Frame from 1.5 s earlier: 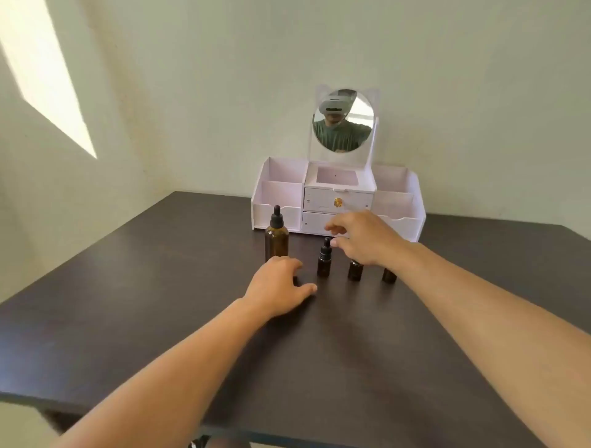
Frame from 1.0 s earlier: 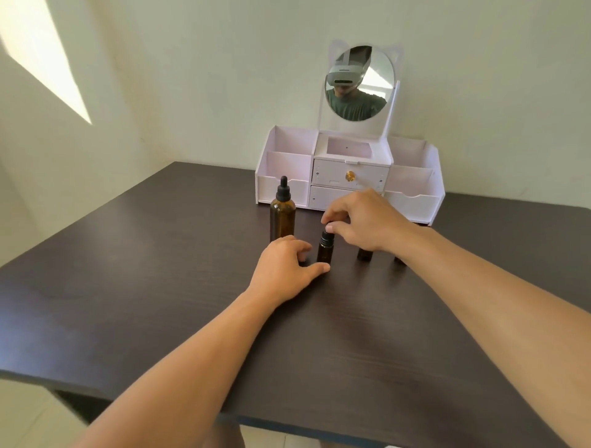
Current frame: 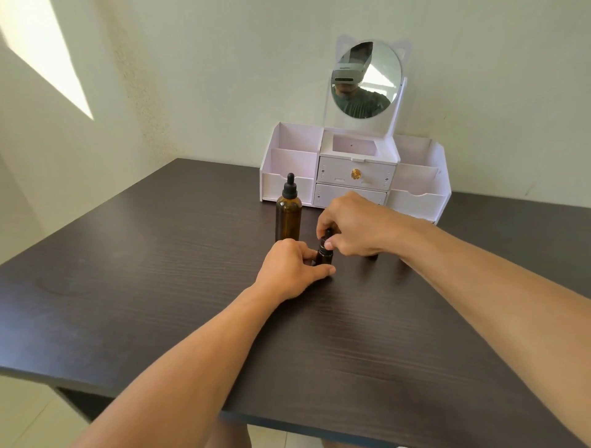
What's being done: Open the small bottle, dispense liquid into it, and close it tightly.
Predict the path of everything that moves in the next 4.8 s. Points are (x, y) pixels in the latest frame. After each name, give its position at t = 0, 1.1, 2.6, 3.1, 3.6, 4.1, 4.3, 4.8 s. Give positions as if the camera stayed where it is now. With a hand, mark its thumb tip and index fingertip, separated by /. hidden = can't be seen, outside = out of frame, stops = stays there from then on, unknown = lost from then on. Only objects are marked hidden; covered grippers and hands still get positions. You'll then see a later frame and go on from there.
small black dropper cap: (327, 241) (329, 228) (340, 258) (336, 266) (332, 268) stops
left hand: (335, 266)/(321, 268) (334, 265)/(321, 257) (296, 255)/(308, 251) (269, 241)/(280, 233) (297, 230)/(273, 205) (302, 230)/(287, 213) stops
right hand: (325, 243)/(316, 238) (333, 231)/(315, 228) (333, 264)/(339, 240) (339, 271)/(333, 243) (325, 200)/(321, 191) (281, 189)/(286, 183) (301, 191)/(278, 166) (292, 187)/(283, 161)

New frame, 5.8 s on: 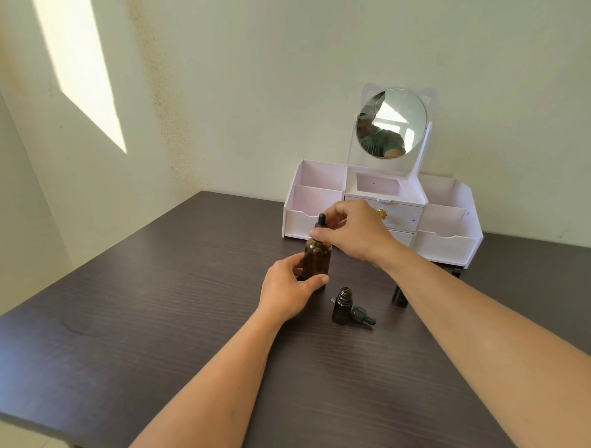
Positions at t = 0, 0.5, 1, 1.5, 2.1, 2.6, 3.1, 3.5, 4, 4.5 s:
small amber glass bottle: (342, 310) (342, 310) (342, 310) (329, 293) stops
large black dropper with long glass pipette: (320, 227) (323, 216) (322, 226) (322, 225) (322, 224) (321, 219) (343, 171) (349, 204) (345, 229) (347, 179)
left hand: (327, 274)/(313, 254) (314, 286)/(293, 253) (359, 313)/(339, 285) (340, 291)/(327, 271) (338, 290)/(323, 272) stops
right hand: (309, 232)/(318, 222) (322, 208)/(316, 207) (320, 216)/(319, 212) (321, 215)/(320, 210) (320, 213)/(320, 210) (321, 209)/(318, 209) (344, 157)/(340, 158) (348, 190)/(347, 193) (341, 214)/(340, 217) (346, 162)/(344, 164)

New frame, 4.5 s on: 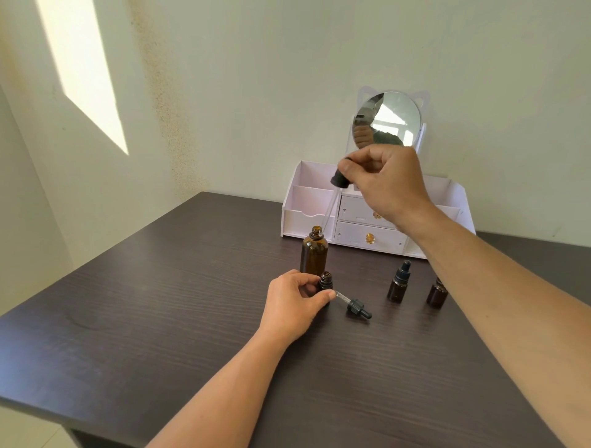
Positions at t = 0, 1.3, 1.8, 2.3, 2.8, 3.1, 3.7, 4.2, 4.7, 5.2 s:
large black dropper with long glass pipette: (342, 177) (327, 185) (339, 205) (336, 225) (339, 175) (331, 173) (320, 209) (327, 182) (335, 196) (334, 224)
right hand: (340, 162)/(339, 163) (326, 172)/(324, 175) (337, 190)/(335, 191) (333, 211)/(330, 212) (338, 157)/(337, 159) (329, 158)/(330, 161) (317, 195)/(318, 195) (325, 168)/(325, 168) (330, 180)/(334, 184) (327, 209)/(331, 212)

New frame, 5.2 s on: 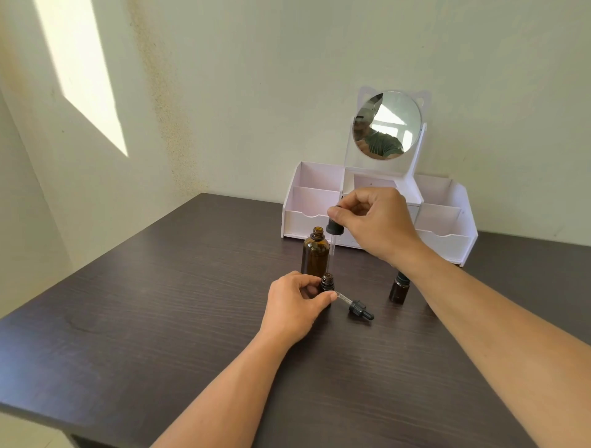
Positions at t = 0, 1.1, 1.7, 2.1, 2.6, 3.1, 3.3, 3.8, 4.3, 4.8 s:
large black dropper with long glass pipette: (336, 224) (327, 186) (322, 212) (322, 213) (338, 168) (337, 212) (337, 217) (339, 219) (339, 225) (341, 195)
right hand: (328, 209)/(332, 212) (326, 172)/(326, 176) (325, 199)/(315, 201) (323, 201)/(313, 204) (339, 154)/(338, 155) (333, 195)/(335, 197) (333, 201)/(335, 203) (335, 204)/(336, 204) (335, 210)/(335, 214) (340, 179)/(339, 182)

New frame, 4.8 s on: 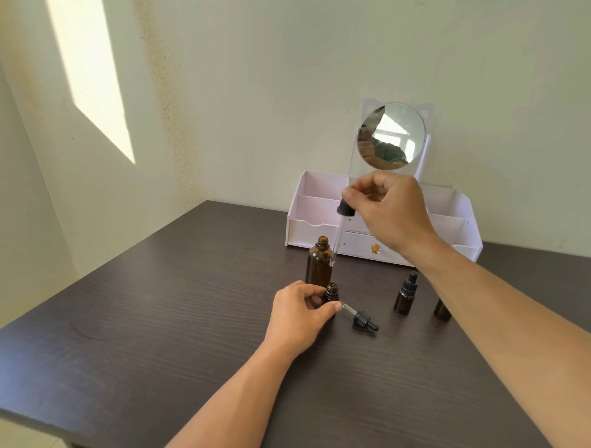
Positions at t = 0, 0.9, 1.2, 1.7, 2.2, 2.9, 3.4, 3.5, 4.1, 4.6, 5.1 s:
small black dropper cap: (363, 321) (363, 321) (363, 321) (367, 315) (360, 267) (334, 283) (333, 283) (335, 283) (336, 284) stops
large black dropper with long glass pipette: (347, 206) (324, 235) stops
left hand: (340, 298)/(329, 283) (338, 303)/(325, 281) (338, 304)/(325, 281) (339, 303)/(326, 283) (338, 303)/(326, 283) (340, 302)/(331, 291) (342, 302)/(332, 298) (341, 303)/(332, 298) (341, 303)/(331, 289) (342, 303)/(335, 293) (344, 304)/(338, 293)
right hand: (346, 189)/(345, 193) (321, 223)/(324, 222) (322, 223)/(328, 222) (352, 322)/(359, 305) (348, 270)/(344, 259) (331, 284)/(321, 274) (331, 287)/(322, 270) (330, 284)/(325, 276) (329, 286)/(329, 276) (327, 288)/(336, 282) (346, 287)/(324, 289)

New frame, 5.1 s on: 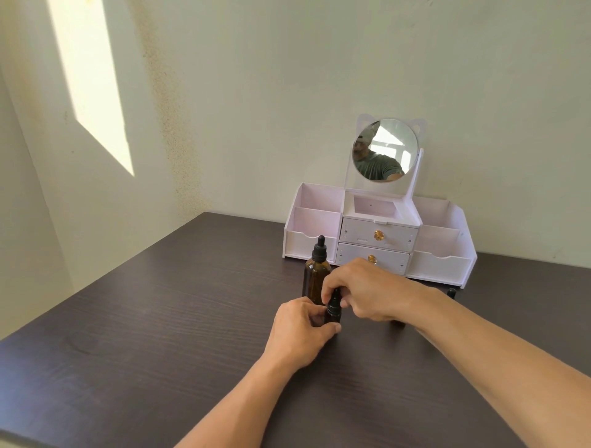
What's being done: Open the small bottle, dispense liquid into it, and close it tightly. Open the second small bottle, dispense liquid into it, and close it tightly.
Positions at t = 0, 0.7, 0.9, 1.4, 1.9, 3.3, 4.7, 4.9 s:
small amber glass bottle: (332, 318) (331, 317) (332, 317) (349, 308) (351, 297) (357, 301) hidden hidden
small black dropper cap: (334, 299) (334, 297) (334, 299) (351, 291) (353, 278) (357, 281) hidden hidden
small amber glass bottle: (398, 322) (398, 322) (398, 322) (398, 322) (398, 322) (347, 320) (339, 326) (340, 325)
small black dropper cap: (407, 293) (407, 293) (407, 293) (407, 293) (407, 293) (351, 304) (344, 312) (344, 308)
left hand: (341, 317)/(334, 305) (338, 318)/(332, 309) (339, 318)/(331, 307) (356, 308)/(339, 292) (360, 297)/(341, 304) (355, 319)/(338, 302) (347, 327)/(336, 311) (347, 327)/(336, 310)
right hand: (342, 299)/(321, 302) (321, 300)/(329, 296) (348, 328)/(341, 310) (381, 387)/(363, 341) (417, 377)/(401, 342) (426, 359)/(425, 352) (335, 302)/(335, 304) (348, 301)/(330, 299)

